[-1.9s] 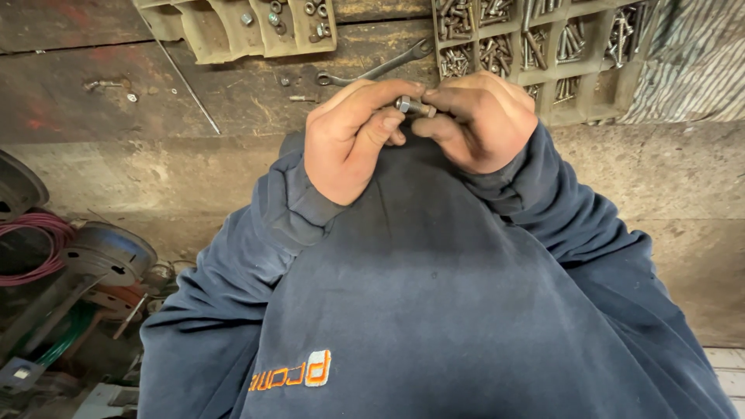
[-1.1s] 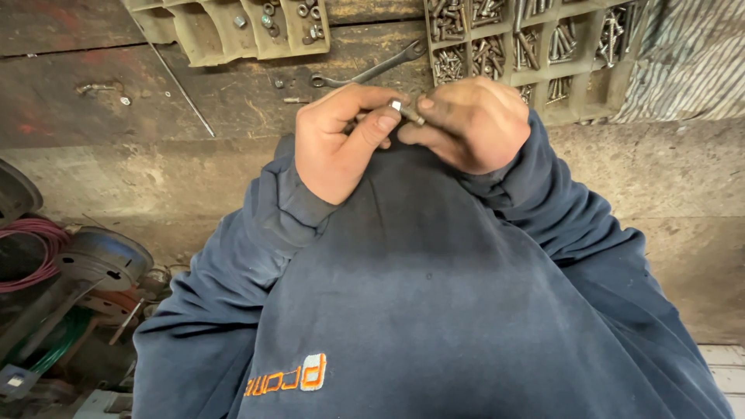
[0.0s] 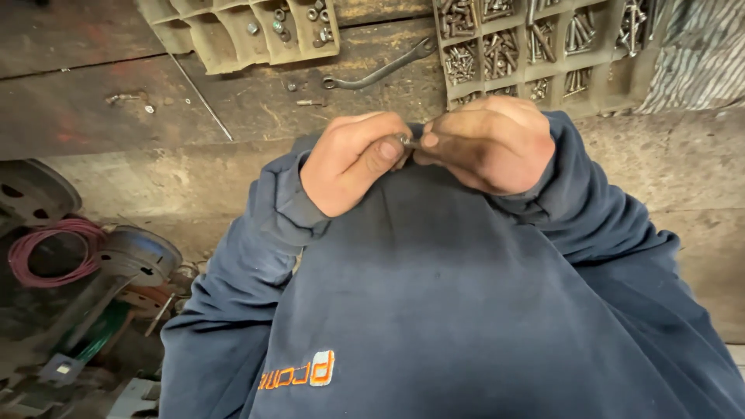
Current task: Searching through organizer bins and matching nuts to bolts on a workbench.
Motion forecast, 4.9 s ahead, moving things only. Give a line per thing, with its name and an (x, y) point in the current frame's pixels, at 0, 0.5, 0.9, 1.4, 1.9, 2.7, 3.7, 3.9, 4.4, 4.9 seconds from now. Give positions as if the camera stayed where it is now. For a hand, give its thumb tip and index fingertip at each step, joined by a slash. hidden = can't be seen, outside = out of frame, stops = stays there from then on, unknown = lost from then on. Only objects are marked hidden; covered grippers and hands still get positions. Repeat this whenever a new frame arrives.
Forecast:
dark steel bolt: (413, 144) (417, 151) (418, 159) (428, 157) (432, 152) (430, 153) (420, 141) hidden hidden hidden
silver hex nut: (404, 141) (405, 147) (407, 150) (410, 154) (413, 156) (414, 158) (408, 144) hidden hidden hidden
left hand: (401, 145)/(405, 150) (412, 159)/(407, 147) (409, 163)/(401, 162) (411, 166)/(415, 150) (421, 172)/(418, 144) (421, 171)/(417, 141) (417, 152)/(409, 144) (425, 152)/(420, 151) (387, 118)/(390, 152) (416, 151)/(408, 156)
right hand: (421, 153)/(425, 142) (428, 159)/(432, 150) (437, 165)/(430, 158) (424, 183)/(437, 142) (432, 160)/(446, 139) (427, 155)/(445, 144) (427, 138)/(438, 137) (435, 156)/(447, 147) (442, 147)/(439, 132) outside

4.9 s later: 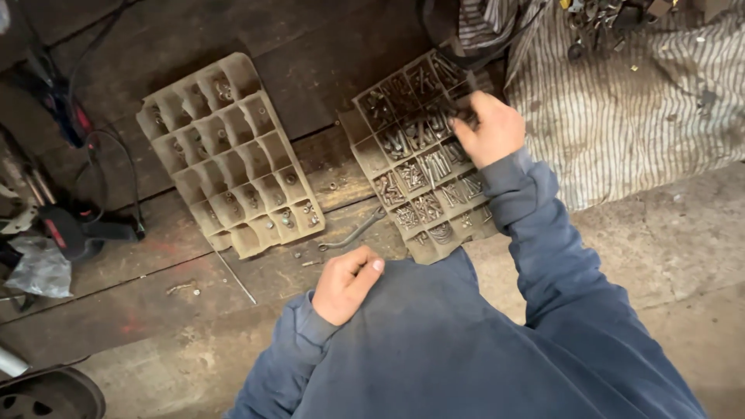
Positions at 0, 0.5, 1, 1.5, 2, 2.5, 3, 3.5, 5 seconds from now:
silver hex nut: hidden hidden hidden (376, 254) (376, 256) (376, 259) (361, 255) (371, 253) (370, 262)
short shiny bolt: hidden hidden hidden hidden hidden hidden (389, 156) (392, 245) (379, 261)
left hand: (379, 263)/(378, 271) (384, 263)/(384, 264) (383, 264)/(384, 263) (379, 263)/(383, 253) (380, 265)/(382, 252) (379, 268)/(381, 257) (364, 265)/(365, 244) (372, 263)/(375, 245) (373, 270)/(366, 250)
right hand: (452, 118)/(461, 107) (416, 126)/(418, 112) (397, 102)/(403, 94) (389, 110)/(395, 94) (402, 100)/(404, 94) (399, 99)/(396, 95) (390, 156)/(398, 144) (399, 249)/(403, 229) (384, 268)/(386, 249)

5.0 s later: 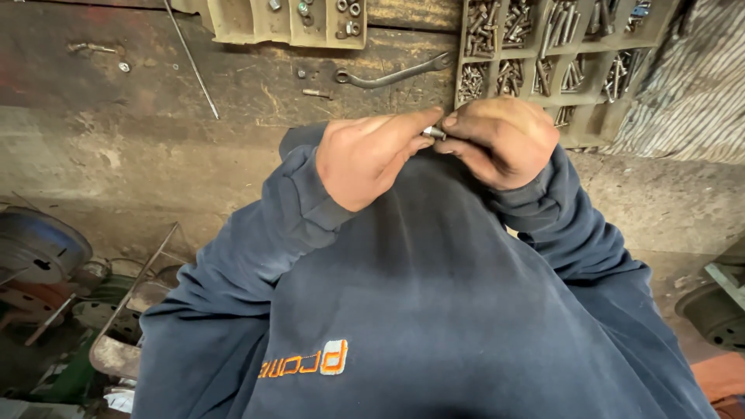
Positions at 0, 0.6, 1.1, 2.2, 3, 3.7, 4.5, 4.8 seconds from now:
silver hex nut: (427, 130) (431, 134) (435, 136) (418, 151) (431, 159) (444, 167) (442, 156) (446, 158)
short shiny bolt: (438, 134) (439, 133) (438, 140) (422, 152) (434, 147) (441, 169) (444, 157) (445, 153)
left hand: (424, 143)/(431, 111) (423, 144)/(437, 113) (436, 147)/(427, 121) (415, 131)/(420, 166) (431, 151)/(416, 157) (433, 183)/(440, 155) (432, 170)/(436, 147) (445, 179)/(442, 140)
right hand: (435, 143)/(457, 119) (435, 135)/(455, 114) (443, 129)/(449, 122) (433, 170)/(430, 161) (435, 159)/(448, 142) (442, 168)/(460, 162) (443, 156)/(445, 152) (453, 147)/(455, 154)

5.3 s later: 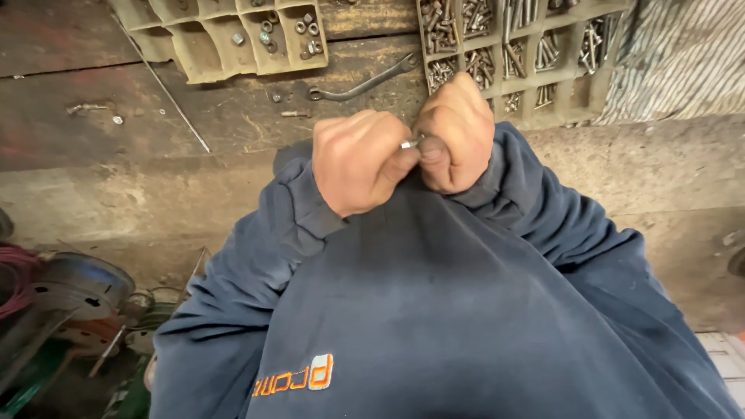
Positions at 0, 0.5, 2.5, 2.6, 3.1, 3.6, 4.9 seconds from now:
silver hex nut: (406, 145) hidden hidden hidden (345, 121) stops
short shiny bolt: (416, 142) outside hidden hidden hidden hidden hidden
dark hex-head bolt: hidden hidden hidden hidden hidden (460, 98) (391, 171)
steel hex nut: (276, 98) (276, 98) (276, 98) (276, 98) (276, 98) (276, 98) (355, 192)
left hand: (426, 157)/(396, 148) (360, 122)/(340, 120) (364, 115)/(351, 107) (355, 119)/(339, 113) (219, 110)/(228, 110) (311, 121)/(299, 97) (371, 181)/(366, 166)
right hand: (415, 144)/(421, 131) outside outside outside outside (447, 113)/(451, 94) (396, 175)/(407, 154)

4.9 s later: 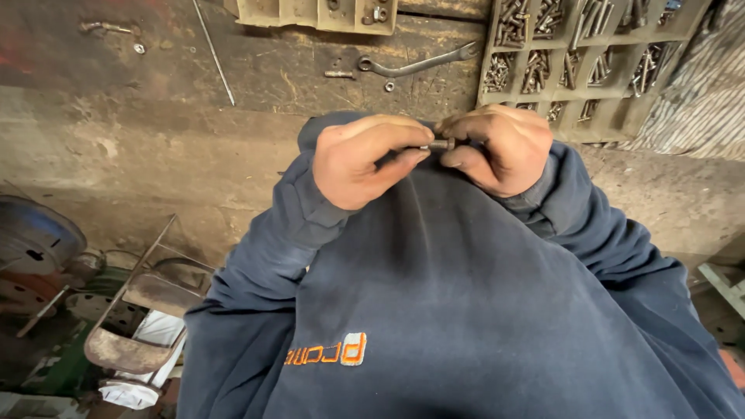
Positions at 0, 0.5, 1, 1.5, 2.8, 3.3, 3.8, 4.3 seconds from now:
dark hex-head bolt: (441, 144) (443, 147) (451, 147) hidden (442, 124) hidden hidden hidden
left hand: (420, 150)/(424, 132) (424, 155)/(430, 140) (432, 157)/(428, 136) (451, 148)/(433, 140) (443, 117)/(426, 130) (405, 94)/(414, 128) (447, 108)/(422, 106) (434, 93)/(412, 114)
right hand: (441, 151)/(456, 132) (448, 147)/(462, 143) (446, 149)/(457, 140) (454, 134)/(460, 138) (432, 131)/(451, 108) (460, 96)/(467, 83) (472, 103)/(466, 110) (457, 113)/(473, 99)

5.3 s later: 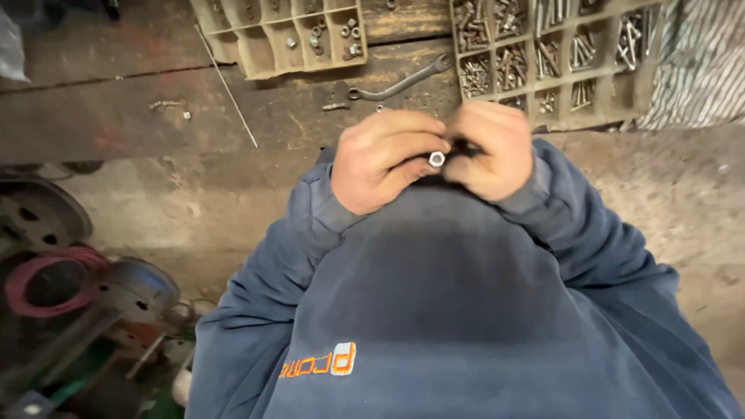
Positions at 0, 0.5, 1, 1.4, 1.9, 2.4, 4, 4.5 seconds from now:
dark hex-head bolt: (452, 151) (432, 151) hidden hidden hidden (412, 113) (309, 124) (307, 121)
left hand: (433, 164)/(442, 143) (426, 171)/(415, 151) (428, 99)/(430, 102) (435, 124)/(427, 114) (425, 104)/(425, 105) (399, 96)/(404, 129) (313, 122)/(306, 119) (311, 119)/(304, 117)
right hand: (433, 161)/(450, 146) (436, 141)/(458, 150) (442, 80)/(459, 97) (471, 105)/(461, 128) (442, 96)/(446, 102) (430, 116)/(417, 102) unknown

